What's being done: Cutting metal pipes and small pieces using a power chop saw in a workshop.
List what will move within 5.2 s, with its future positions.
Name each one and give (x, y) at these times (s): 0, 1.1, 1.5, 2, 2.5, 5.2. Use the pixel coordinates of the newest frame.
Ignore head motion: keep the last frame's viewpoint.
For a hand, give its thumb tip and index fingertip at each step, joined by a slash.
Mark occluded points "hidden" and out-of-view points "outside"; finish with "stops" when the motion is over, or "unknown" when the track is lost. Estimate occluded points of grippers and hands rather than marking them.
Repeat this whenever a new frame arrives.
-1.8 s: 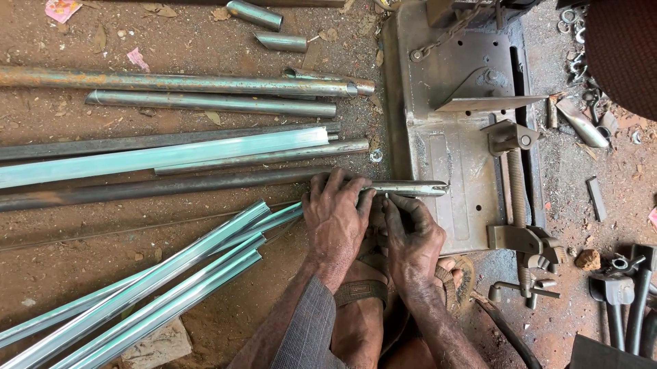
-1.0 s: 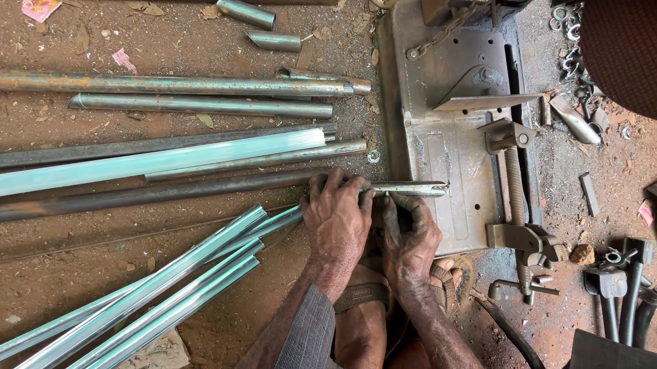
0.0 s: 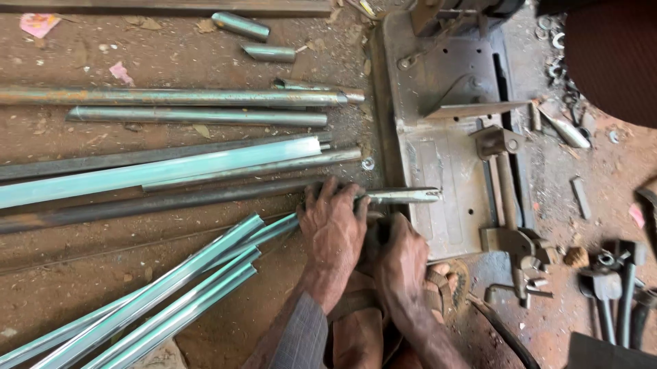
short steel pipe: (388, 197) (388, 197) (388, 197) (379, 196) (490, 170) (518, 153)
green tape measure: (351, 198) (350, 198) (330, 202) hidden hidden hidden
left hand: (368, 199)/(359, 190) (368, 200)/(359, 193) (336, 203)/(334, 199) (285, 302)/(276, 284) (391, 264)/(365, 220) (500, 173)/(471, 156)
right hand: (388, 221)/(386, 228) (394, 219)/(389, 218) (381, 237)/(392, 228) (357, 213)/(361, 196) (500, 169)/(497, 154) unknown

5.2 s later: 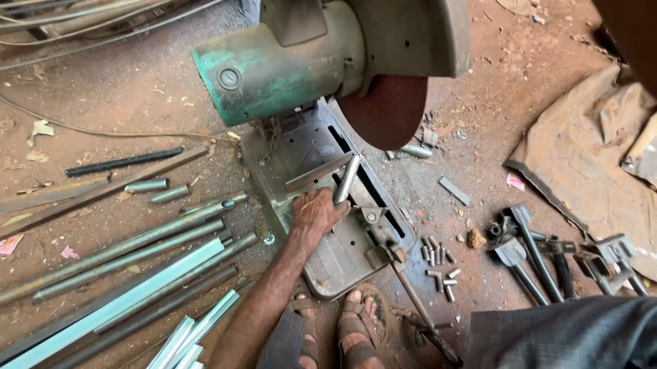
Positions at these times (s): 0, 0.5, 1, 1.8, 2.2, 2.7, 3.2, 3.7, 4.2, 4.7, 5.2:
short steel pipe: (342, 192) (343, 185) (344, 178) (344, 184) (347, 179) (349, 179) (346, 180) (345, 177) (346, 179) (348, 182) (348, 187)
green chop saw with hinged head: (344, 56) (343, 88) (345, 111) (350, 114) (350, 114) (350, 114) (344, 112) (346, 110) (341, 111) (344, 117) (344, 123)
left hand: (347, 207)/(328, 202) (349, 200)/(331, 198) (349, 197)/(333, 196) (344, 196)/(335, 197) (335, 201)/(337, 197) (339, 203)/(336, 195) (351, 194)/(335, 197) (340, 197)/(336, 195) (343, 200)/(337, 197) (344, 200)/(338, 200) (342, 212)/(342, 207)

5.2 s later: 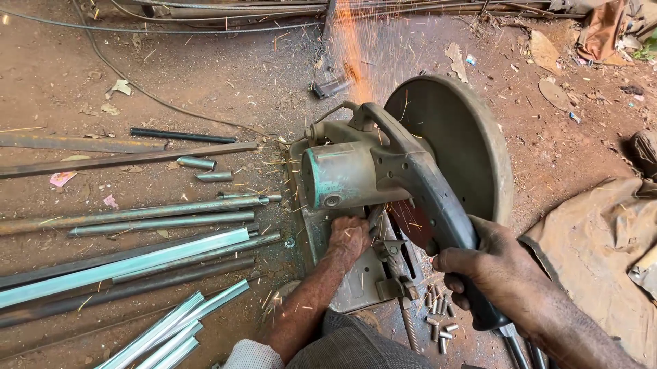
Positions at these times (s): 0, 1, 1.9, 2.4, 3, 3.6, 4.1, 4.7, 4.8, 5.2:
short steel pipe: (373, 217) hidden hidden (368, 215) (456, 267) (464, 228) (468, 225) (478, 214) (490, 208) (483, 212)
green chop saw with hinged head: (398, 166) (390, 178) (383, 188) (426, 87) (426, 87) (427, 87) (455, 88) (454, 98) (453, 99) (460, 96)
left hand: (362, 241)/(363, 236) (361, 230)/(363, 219) (366, 225)/(367, 212) (364, 229)/(349, 224) (428, 269)/(402, 271) (503, 67)/outside (545, 65)/(557, 5) (530, 68)/(554, 2) (526, 69)/(555, 7) (533, 78)/(563, 18)
right hand: (437, 259)/(440, 248) (421, 279)/(426, 258) (413, 298)/(439, 258) outside (466, 262)/(442, 253) (466, 226)/(449, 220) (471, 226)/(448, 219) (474, 217)/(468, 198) (483, 213)/(482, 191) (480, 218)/(474, 197)

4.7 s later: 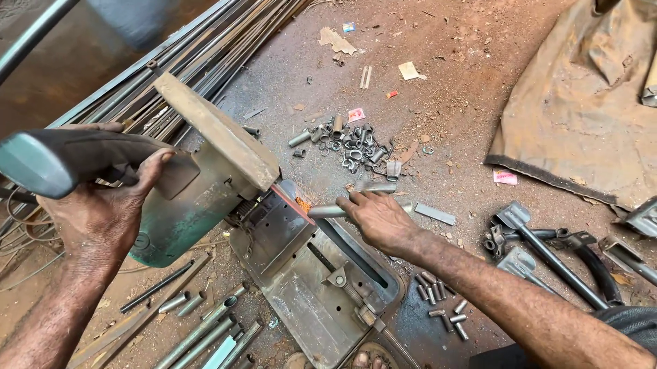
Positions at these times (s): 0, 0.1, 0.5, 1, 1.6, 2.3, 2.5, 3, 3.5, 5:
short steel pipe: (359, 210) (357, 202) (358, 208) (356, 213) (368, 221) (360, 248) (363, 231) (339, 234) (346, 249) (369, 260)
green chop saw with hinged head: (210, 174) (211, 174) (209, 172) (215, 170) (210, 173) (210, 167) (213, 167) (208, 168) (208, 168) (218, 161)
left hand: (162, 161)/(114, 129) (163, 162)/(119, 129) (170, 165)/(125, 134) (174, 163)/(124, 126) (168, 157)/(113, 128) (163, 154)/(120, 137) (164, 155)/(115, 130) (162, 158)/(135, 151) (162, 158)/(125, 143) (162, 162)/(92, 126)
right hand: (354, 217)/(342, 202) (352, 212)/(339, 194) (353, 217)/(345, 199) (342, 216)/(331, 210) (350, 224)/(351, 207) (352, 230)/(340, 240) (347, 223)/(342, 218) (329, 249)/(339, 229) (339, 248)/(334, 233) (347, 247)/(346, 254)

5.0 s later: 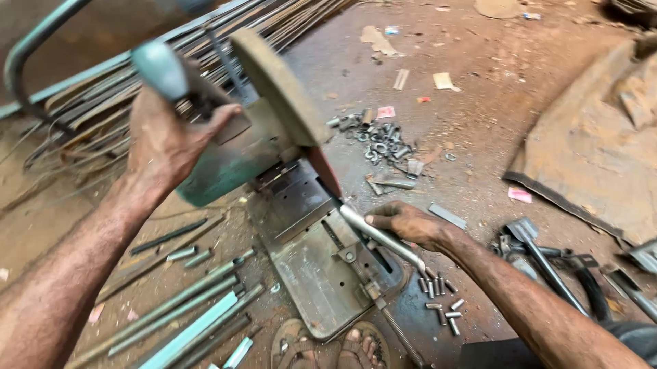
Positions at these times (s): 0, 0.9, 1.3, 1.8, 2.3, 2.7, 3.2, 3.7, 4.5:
short steel pipe: (383, 239) (306, 260) (318, 230) (320, 225) (312, 226) (316, 224) hidden hidden hidden
green chop saw with hinged head: (259, 128) (268, 128) (268, 128) (268, 128) (253, 160) (238, 193) (245, 204) (244, 207) (236, 207)
left hand: (229, 108)/(181, 65) (295, 290)/(298, 281) (301, 257)/(301, 238) (304, 247)/(307, 228) (311, 238)/(309, 226) (314, 238)/(317, 219) (312, 238)/(316, 218) (317, 237)/(318, 218) (320, 237)/(323, 218)
right hand: (365, 223)/(362, 231) (311, 270)/(326, 283) (361, 347)/(358, 343) unknown

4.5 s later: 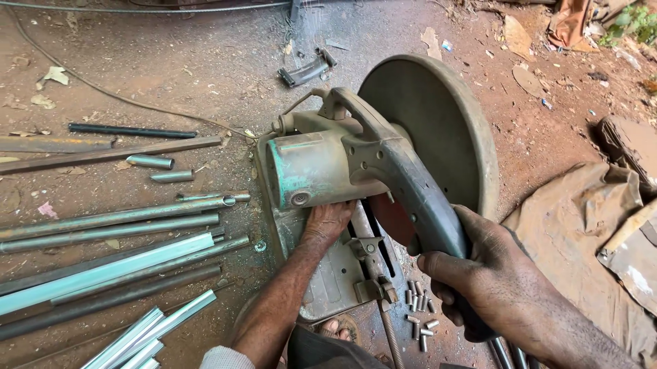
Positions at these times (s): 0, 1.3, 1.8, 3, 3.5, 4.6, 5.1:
short steel pipe: hidden hidden hidden hidden (374, 229) (459, 212) (447, 208)
green chop saw with hinged head: (372, 159) (369, 170) (368, 175) (379, 165) (434, 86) (480, 99) (479, 103)
left hand: (345, 209)/(354, 192) (351, 213)/(352, 195) (355, 211)/(356, 189) (342, 211)/(342, 197) (369, 246)/(354, 236) (532, 51)/outside (531, 46)/outside
right hand: (417, 260)/(427, 241) (413, 283)/(421, 243) (406, 287)/(416, 253) (423, 253)/(422, 230) (491, 283)/(475, 264) (456, 216)/(455, 206) (455, 216)/(438, 211)

